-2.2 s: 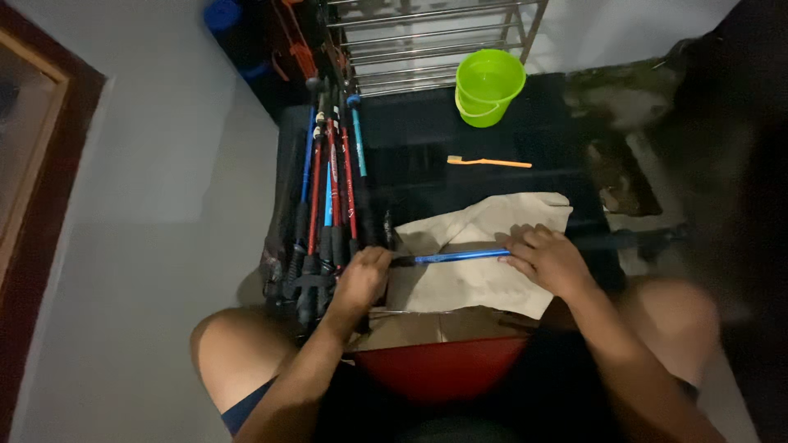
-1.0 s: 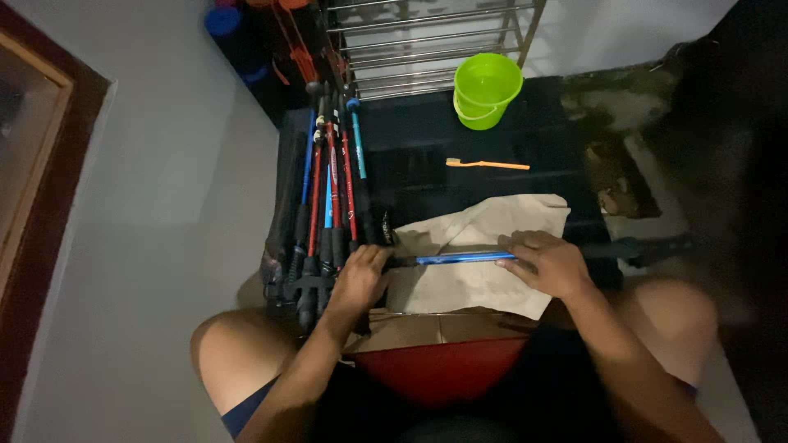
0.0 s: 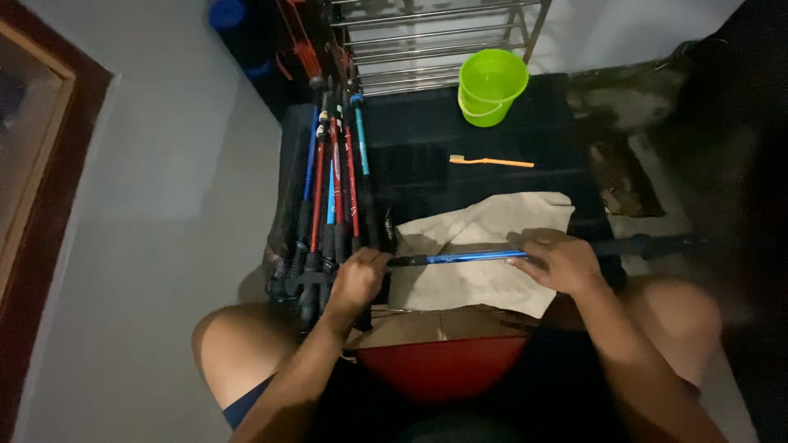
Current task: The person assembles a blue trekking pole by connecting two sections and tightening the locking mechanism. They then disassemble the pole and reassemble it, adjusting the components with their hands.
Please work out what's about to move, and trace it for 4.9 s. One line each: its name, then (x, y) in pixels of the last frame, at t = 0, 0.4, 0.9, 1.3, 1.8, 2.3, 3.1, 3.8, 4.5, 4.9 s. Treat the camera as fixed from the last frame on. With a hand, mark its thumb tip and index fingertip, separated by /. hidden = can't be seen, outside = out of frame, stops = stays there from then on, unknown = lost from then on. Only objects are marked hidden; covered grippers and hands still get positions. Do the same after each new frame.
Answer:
dark blue trekking pole: (527, 252) (530, 248) (615, 169) (579, 152) (563, 164) (564, 177) stops
turquoise trekking pole with lever locks: (367, 185) (367, 185) (367, 185) (367, 185) (367, 185) (367, 185) (371, 181) (499, 201) (554, 239) (544, 237)
left hand: (387, 265)/(390, 260) (369, 248)/(374, 238) (351, 255)/(371, 234) (402, 272)/(409, 256) (399, 264)/(402, 254) (397, 267)/(381, 232) (402, 242)/(387, 217) (447, 312)/(448, 273) (390, 261)/(387, 248) (402, 266)/(403, 255)
right hand: (504, 258)/(523, 258) (524, 256)/(532, 247) (610, 193)/(618, 183) (573, 161)/(579, 166) (552, 172)/(568, 173) (481, 258)/(489, 223) (480, 261)/(480, 250) (482, 208)/(482, 191) (539, 252)/(538, 228) (509, 251)/(518, 245)

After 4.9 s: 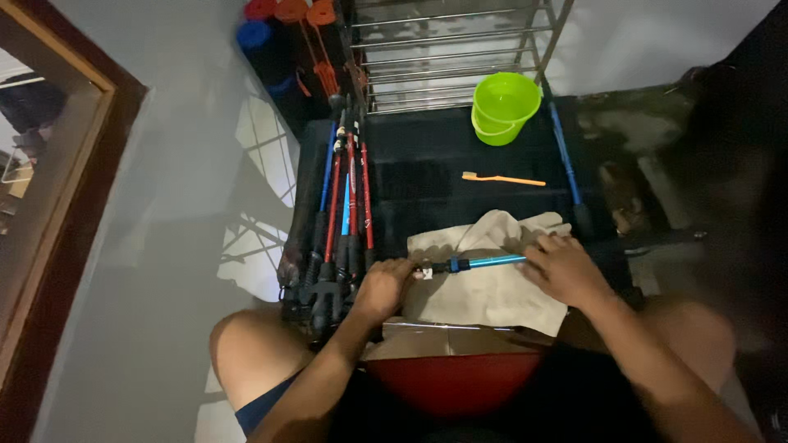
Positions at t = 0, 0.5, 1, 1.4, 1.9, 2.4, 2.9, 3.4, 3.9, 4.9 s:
turquoise trekking pole with lever locks: (557, 253) (560, 259) (558, 265) (562, 275) (566, 271) (575, 268) (574, 264) (573, 271) (574, 265) (577, 275)
left hand: (415, 278)/(416, 267) (433, 290)/(425, 266) (446, 290)/(438, 274) (442, 288)/(438, 278) (443, 279)/(437, 278) (445, 285)/(431, 266) (438, 282)/(431, 263) (434, 271)/(432, 266) (435, 271)/(432, 264) (435, 279)/(437, 264)
right hand: (521, 267)/(530, 261) (458, 280)/(467, 270) (458, 279)/(462, 269) (455, 281)/(463, 273) (455, 264)/(465, 274) (465, 276)/(478, 268) (468, 281)/(479, 270) (466, 280)/(478, 275) (462, 279)/(476, 272) (473, 278)/(478, 274)

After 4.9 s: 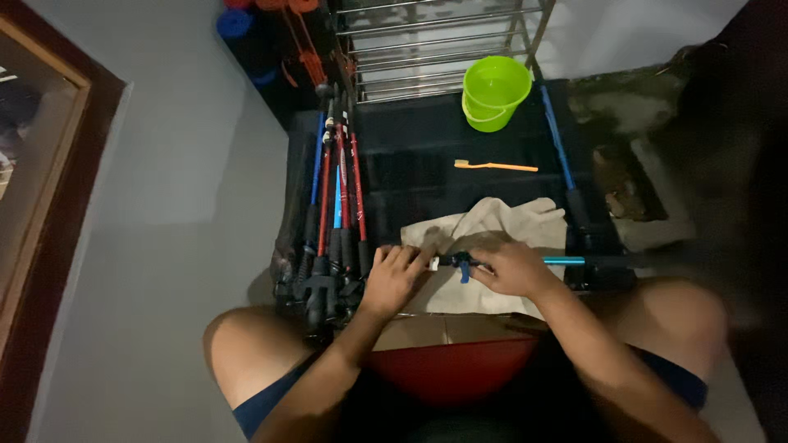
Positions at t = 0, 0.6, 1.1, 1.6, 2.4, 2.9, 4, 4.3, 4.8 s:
turquoise trekking pole with lever locks: (570, 261) (568, 259) (569, 253) (568, 250) (564, 248) (560, 251) (549, 251) stops
left hand: (428, 270)/(429, 255) (432, 270)/(423, 251) (430, 261)/(418, 268) (428, 269)/(426, 260) (416, 265)/(418, 265) stops
right hand: (467, 268)/(471, 263) (467, 270)/(465, 257) (464, 272)/(468, 260) (461, 272)/(469, 260) (464, 270)/(459, 255) (464, 269)/(463, 254) (430, 271)/(427, 272) (426, 276)/(435, 262) (432, 275)/(429, 272)

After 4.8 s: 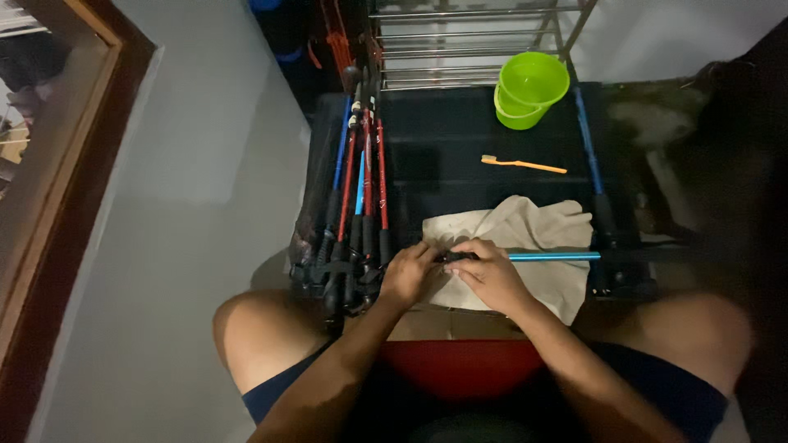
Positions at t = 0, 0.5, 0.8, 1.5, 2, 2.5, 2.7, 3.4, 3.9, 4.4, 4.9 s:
left hand: (440, 267)/(440, 255) (444, 269)/(439, 257) (444, 268)/(441, 256) (453, 279)/(444, 256) (450, 279)/(440, 263) (448, 276)/(441, 259) stops

